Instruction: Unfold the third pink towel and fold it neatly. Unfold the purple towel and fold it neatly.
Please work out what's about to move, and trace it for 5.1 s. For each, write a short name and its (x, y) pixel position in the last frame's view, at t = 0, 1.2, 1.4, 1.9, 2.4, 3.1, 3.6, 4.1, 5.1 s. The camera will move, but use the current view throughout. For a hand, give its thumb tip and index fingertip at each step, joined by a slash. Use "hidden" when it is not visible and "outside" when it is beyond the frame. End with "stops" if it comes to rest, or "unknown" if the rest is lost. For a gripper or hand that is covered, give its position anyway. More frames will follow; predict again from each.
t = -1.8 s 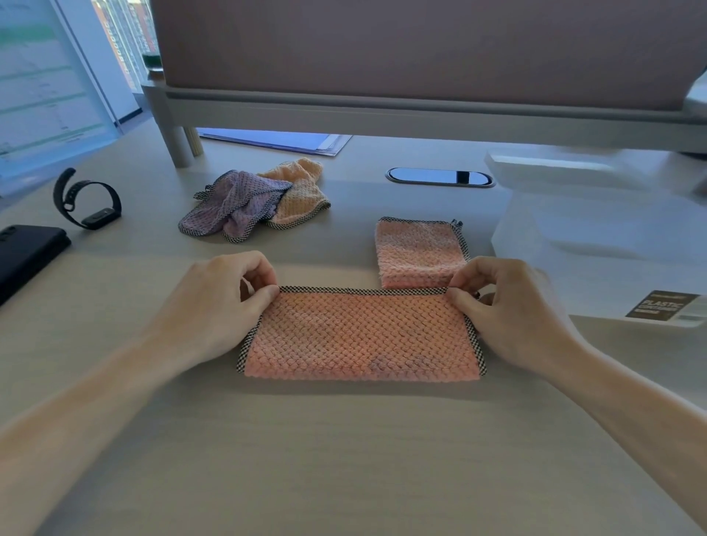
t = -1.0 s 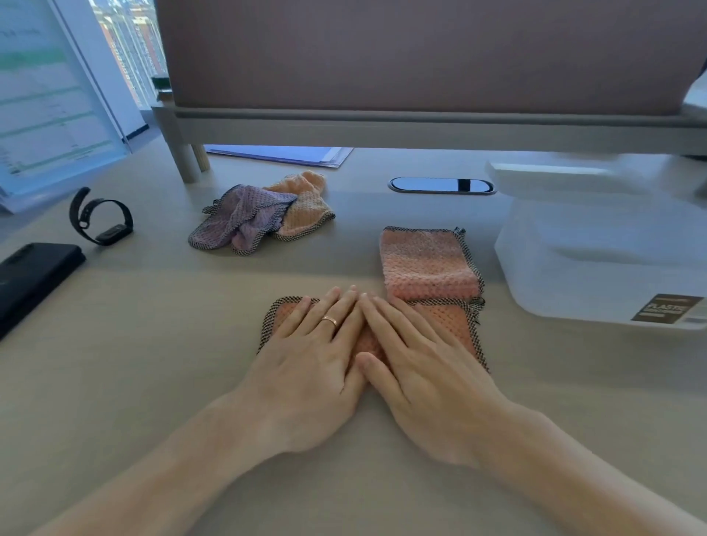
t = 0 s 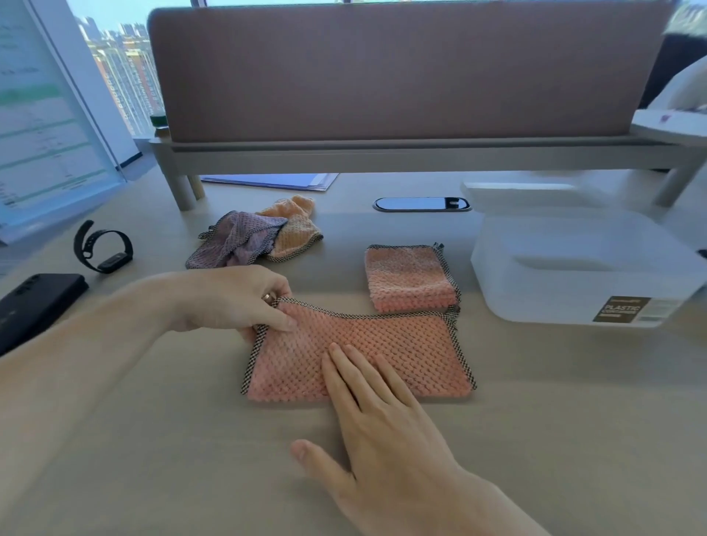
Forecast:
pink towel with checkered trim: (359, 348) (415, 352) (415, 354) (420, 356) (434, 356) (432, 356) (401, 231) (402, 250) (406, 267)
left hand: (295, 326)/(289, 319) (442, 310)/(429, 312) (442, 308)/(427, 312) (448, 307)/(432, 303) (441, 373)/(440, 309) (403, 333)/(392, 326) (379, 219)/(359, 219) (383, 239)/(359, 229) (325, 234)/(325, 210)
right hand: (291, 431)/(325, 353) (456, 353)/(495, 398) (459, 353)/(493, 396) (468, 359)/(494, 395) (451, 352)/(435, 312) (459, 355)/(485, 366) (433, 239)/(452, 205) (437, 257)/(447, 219) (401, 252)/(416, 218)

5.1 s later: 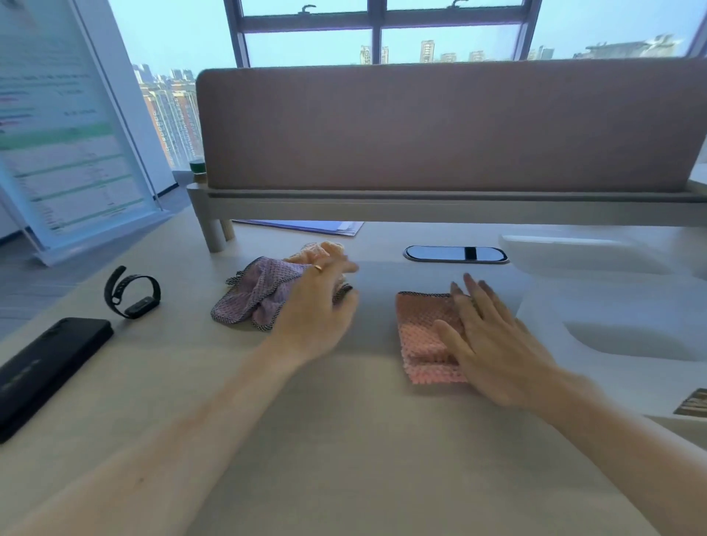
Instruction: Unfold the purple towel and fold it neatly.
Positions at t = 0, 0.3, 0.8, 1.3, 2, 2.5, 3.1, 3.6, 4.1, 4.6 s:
purple towel with checkered trim: (257, 292) (274, 286) (357, 392) (345, 409) (365, 409) (505, 493) (378, 479) (375, 414) (442, 375) (408, 374)
left hand: (357, 292)/(358, 265) (278, 280)/(266, 289) (350, 283)/(356, 278) (350, 258)/(379, 265) (246, 324)/(250, 325) (603, 436)/(580, 451) (353, 481)/(324, 433) (318, 400)/(329, 408) (438, 433)/(443, 392) (352, 335)/(370, 331)
right hand: (441, 318)/(455, 277) (415, 333)/(403, 291) (358, 330)/(345, 327) (504, 427)/(457, 395) (510, 290)/(515, 310) (365, 207)/(337, 216) (480, 445)/(476, 398) (486, 396)/(497, 391) (461, 304)/(435, 319) (546, 302)/(511, 311)

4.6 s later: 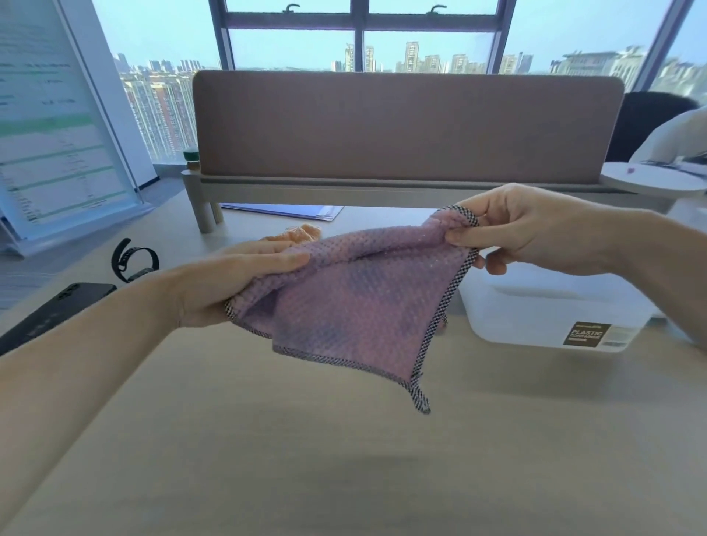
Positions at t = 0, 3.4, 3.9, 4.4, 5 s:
purple towel with checkered trim: (359, 301) hidden (349, 364) (348, 361) (360, 361)

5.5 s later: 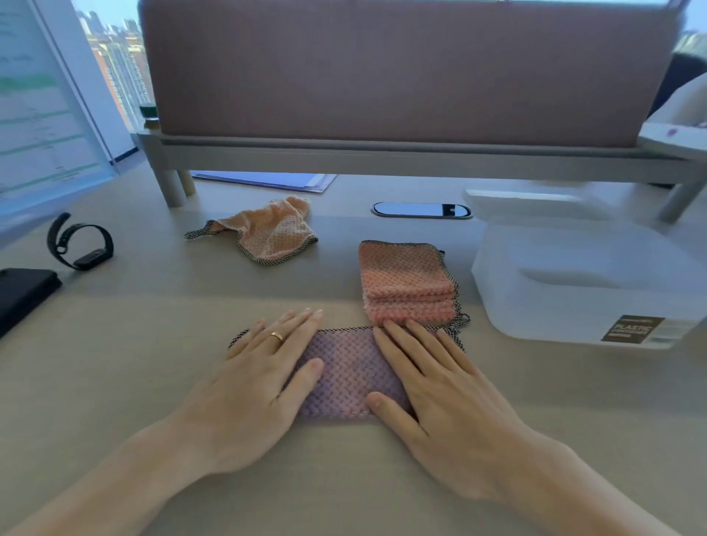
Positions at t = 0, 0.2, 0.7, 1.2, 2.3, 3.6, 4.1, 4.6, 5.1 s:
purple towel with checkered trim: (348, 372) (348, 372) (363, 369) (423, 377) (454, 384) (435, 272) (407, 252) (406, 254) (411, 264)
left hand: (316, 362)/(323, 303) (263, 352)/(265, 305) (285, 347)/(271, 338) (419, 294)/(409, 296) (466, 327)/(459, 320) (378, 248)/(369, 239) (369, 233)/(346, 234) (372, 238)/(352, 239) (404, 246)/(403, 216)
right hand: (370, 391)/(377, 319) (386, 398)/(402, 306) (287, 441)/(311, 341) (375, 401)/(380, 329) (491, 382)/(499, 361) (461, 257)/(472, 224) (428, 244)/(435, 193) (430, 249)/(430, 202) (418, 256)/(409, 216)

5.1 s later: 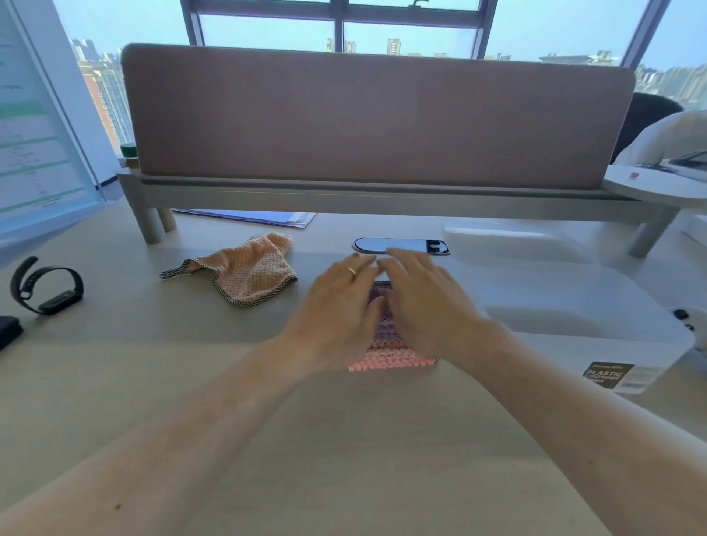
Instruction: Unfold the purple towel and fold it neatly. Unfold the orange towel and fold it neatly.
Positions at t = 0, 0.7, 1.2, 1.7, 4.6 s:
orange towel with checkered trim: (251, 270) (255, 264) (263, 319) (286, 349) (329, 485)
left hand: (380, 292)/(379, 261) (246, 292)/(244, 293) (249, 162)/(254, 178) (165, 220)/(183, 242) (217, 431)/(227, 414)
right hand: (395, 300)/(386, 259) (341, 297)/(351, 245) (287, 280)/(287, 281) (446, 271)/(441, 272) (444, 437)/(443, 444)

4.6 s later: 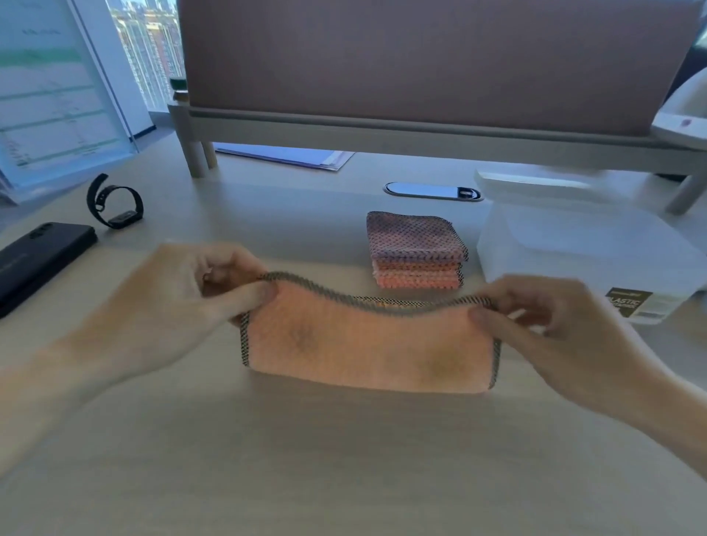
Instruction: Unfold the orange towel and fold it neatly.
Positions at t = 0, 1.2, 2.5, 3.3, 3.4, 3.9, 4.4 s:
orange towel with checkered trim: (370, 345) (369, 336) (368, 337) (374, 339) (383, 333) (415, 347) (425, 347)
left hand: (283, 290)/(288, 285) (292, 294)/(279, 290) (339, 356)/(332, 281) (309, 319)/(297, 303) (329, 297)/(330, 269) (469, 300)/(451, 327) (443, 298)/(426, 300)
right hand: (469, 318)/(467, 323) (444, 318)/(453, 304) (392, 359)/(417, 286) (290, 407)/(332, 332) (297, 398)/(335, 309) (461, 344)/(468, 370) (480, 340)/(488, 381)

